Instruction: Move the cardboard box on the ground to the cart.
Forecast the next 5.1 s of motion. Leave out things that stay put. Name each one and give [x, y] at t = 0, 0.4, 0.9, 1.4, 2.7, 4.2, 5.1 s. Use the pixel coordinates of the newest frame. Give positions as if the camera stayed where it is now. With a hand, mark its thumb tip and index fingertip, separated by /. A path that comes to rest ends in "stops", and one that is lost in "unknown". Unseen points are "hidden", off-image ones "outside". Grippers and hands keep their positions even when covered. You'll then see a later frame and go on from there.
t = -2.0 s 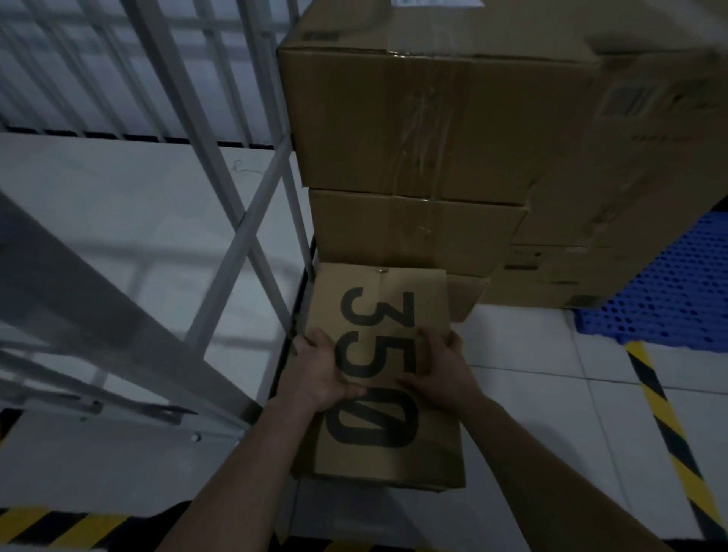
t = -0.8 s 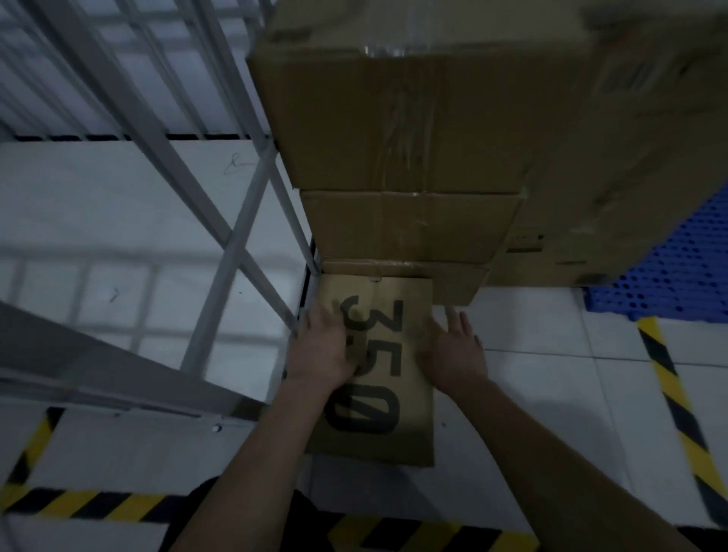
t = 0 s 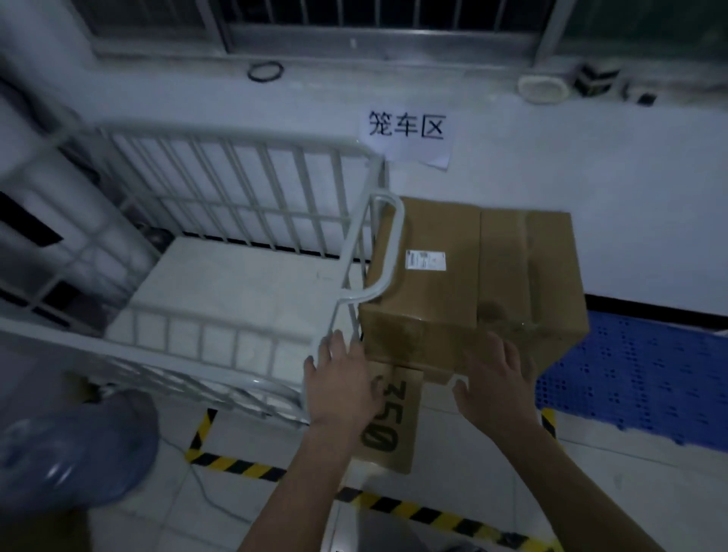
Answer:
left hand: [377, 378]/[355, 337] [298, 379]/[273, 343] [167, 453]/[135, 431] outside unknown
right hand: [458, 379]/[459, 355] [410, 371]/[414, 331] [307, 391]/[298, 342] outside unknown

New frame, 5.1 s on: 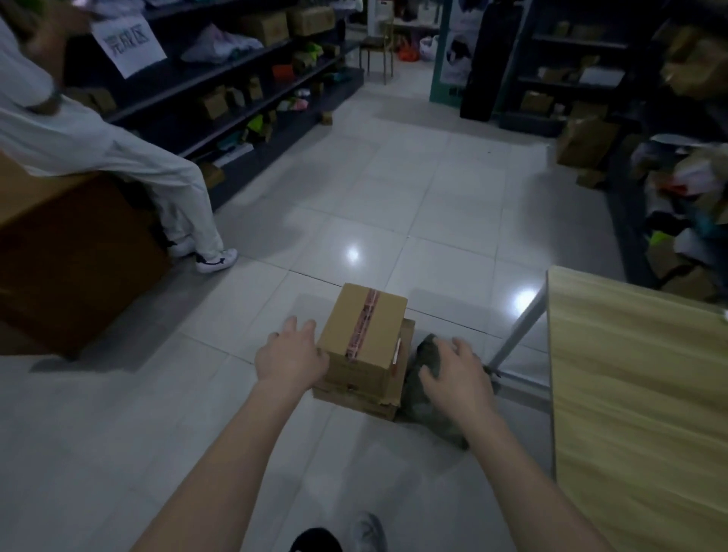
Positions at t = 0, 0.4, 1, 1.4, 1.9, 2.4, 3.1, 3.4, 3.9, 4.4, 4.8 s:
cardboard box with red tape: [363, 333] [363, 333] [363, 333] [368, 333] [370, 337] [388, 271] [382, 227] [373, 241] [363, 268] [453, 328] [618, 506]
left hand: [319, 348]/[311, 321] [316, 290]/[309, 261] [337, 284]/[331, 263] [341, 309]/[334, 292] [356, 317]/[347, 300] [368, 235]/[358, 216] [361, 173]/[331, 145] [339, 191]/[312, 153] [315, 213]/[295, 171] [424, 271]/[410, 209] [662, 485]/[629, 361]
right hand: [424, 364]/[435, 337] [391, 310]/[409, 299] [381, 303]/[399, 294] [383, 332]/[394, 319] [377, 326]/[394, 317] [408, 245]/[427, 235] [407, 181]/[437, 171] [386, 195]/[428, 182] [366, 223]/[418, 209] [475, 309]/[556, 308] outside

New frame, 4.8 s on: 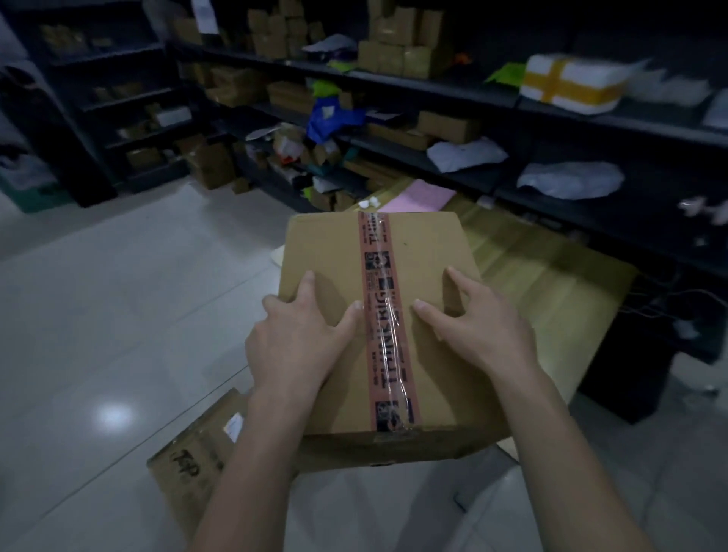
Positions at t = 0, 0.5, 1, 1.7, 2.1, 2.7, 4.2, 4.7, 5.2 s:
cardboard box with red tape: [387, 328] [696, 334] outside outside outside outside outside outside outside
left hand: [358, 295]/[305, 262] [677, 288]/[611, 252] outside outside outside outside outside outside outside
right hand: [417, 297]/[452, 259] outside outside outside outside outside outside outside outside

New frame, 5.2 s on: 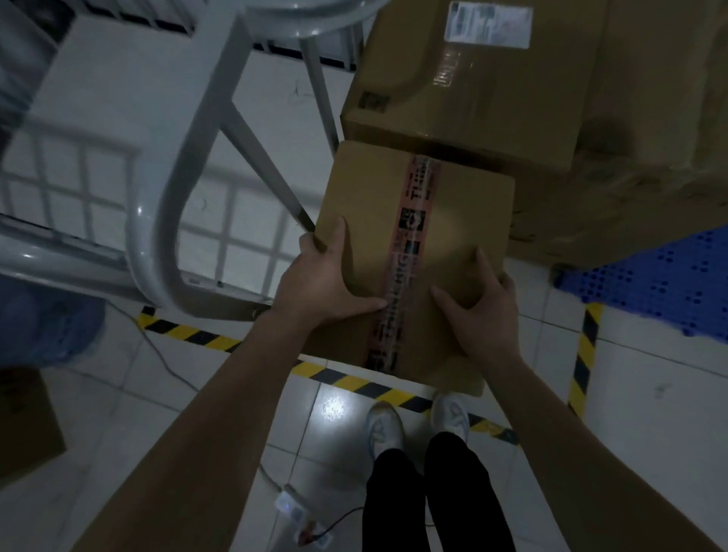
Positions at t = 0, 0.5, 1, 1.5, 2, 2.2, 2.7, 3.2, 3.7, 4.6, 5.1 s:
cardboard box with red tape: [404, 264] [394, 257] [396, 259] [402, 292] [402, 292] [402, 292] [402, 292] hidden hidden hidden hidden
left hand: [390, 302]/[339, 215] [381, 291]/[341, 213] [366, 275]/[356, 242] [324, 212]/[329, 180] unknown
right hand: [434, 286]/[483, 244] [416, 278]/[459, 244] [415, 282]/[451, 248] [490, 147]/[499, 121] unknown

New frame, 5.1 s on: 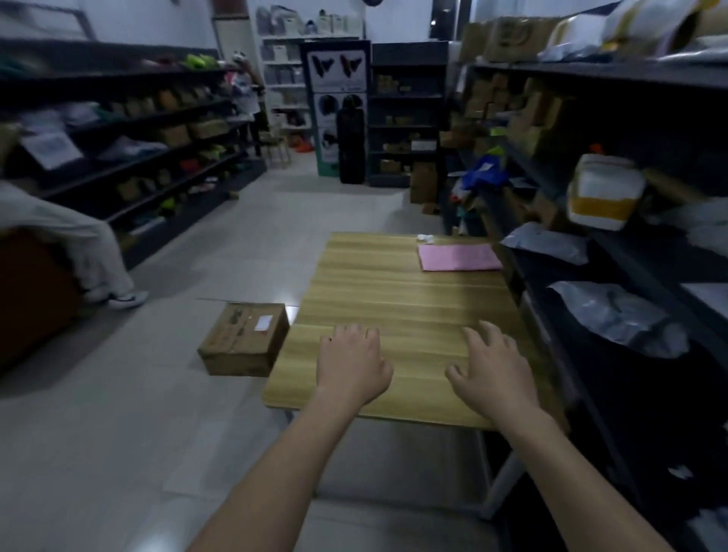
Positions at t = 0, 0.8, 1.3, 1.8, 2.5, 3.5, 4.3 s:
left hand: [385, 357]/[370, 341] [215, 307]/[205, 298] [173, 269]/[168, 266] [131, 250]/[128, 246] [170, 247]/[168, 244] [221, 329]/[218, 323] [227, 333]/[221, 326]
right hand: [448, 361]/[465, 329] [280, 303]/[290, 281] [231, 269]/[245, 252] [174, 249]/[192, 235] [202, 251]/[218, 244] [254, 336]/[261, 328] [255, 334]/[267, 328]

